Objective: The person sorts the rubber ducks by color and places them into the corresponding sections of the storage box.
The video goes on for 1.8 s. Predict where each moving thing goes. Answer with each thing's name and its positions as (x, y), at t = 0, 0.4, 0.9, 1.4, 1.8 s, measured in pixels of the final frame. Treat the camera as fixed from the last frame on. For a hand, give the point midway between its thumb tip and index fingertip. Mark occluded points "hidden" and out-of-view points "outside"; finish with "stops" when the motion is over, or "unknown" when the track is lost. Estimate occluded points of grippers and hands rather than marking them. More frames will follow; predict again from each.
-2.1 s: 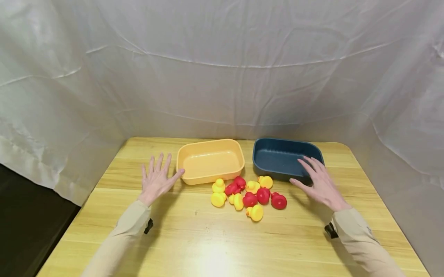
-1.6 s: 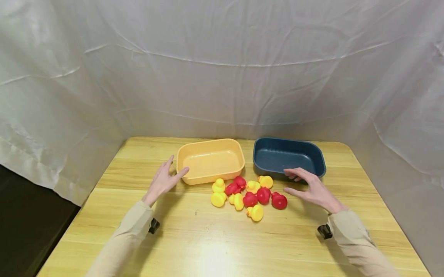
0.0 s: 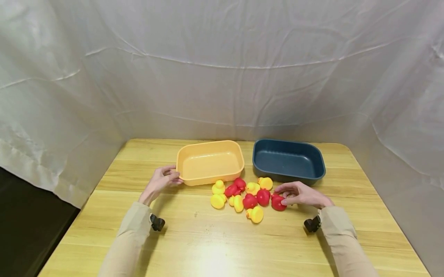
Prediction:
red rubber duck: (278, 202) (278, 202) (278, 199) (270, 185) (253, 167)
right hand: (279, 197) (278, 198) (278, 195) (270, 183) (253, 165)

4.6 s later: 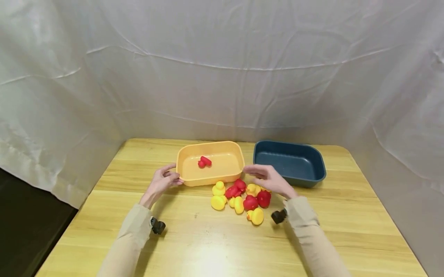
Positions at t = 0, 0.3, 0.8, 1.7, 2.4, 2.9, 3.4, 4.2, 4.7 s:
red rubber duck: (264, 199) (264, 199) (264, 199) (264, 199) (264, 202) (265, 202) (265, 200) (262, 179) (245, 161)
right hand: (248, 175) (272, 187) (276, 193) (271, 199) (267, 201) (268, 201) (268, 199) (265, 178) (248, 160)

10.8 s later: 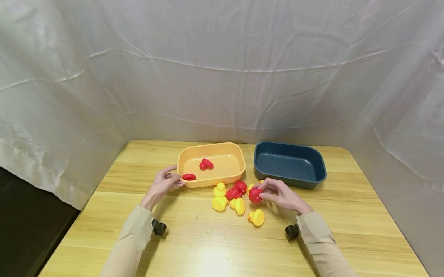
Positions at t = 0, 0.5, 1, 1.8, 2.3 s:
red rubber duck: (255, 195) (253, 185) (250, 177) (243, 163) (236, 158)
right hand: (260, 194) (258, 185) (255, 176) (246, 162) (239, 157)

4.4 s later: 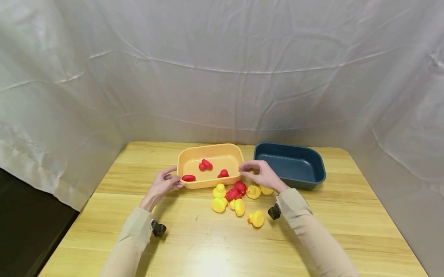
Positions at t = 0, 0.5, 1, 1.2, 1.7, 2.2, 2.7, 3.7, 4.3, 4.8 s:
red rubber duck: (241, 187) (241, 187) (241, 187) (241, 187) (242, 189) (243, 190) (243, 189) (244, 184) (243, 175) (240, 167)
right hand: (241, 172) (246, 184) (244, 187) (243, 188) (241, 191) (242, 193) (242, 193) (244, 186) (243, 177) (241, 168)

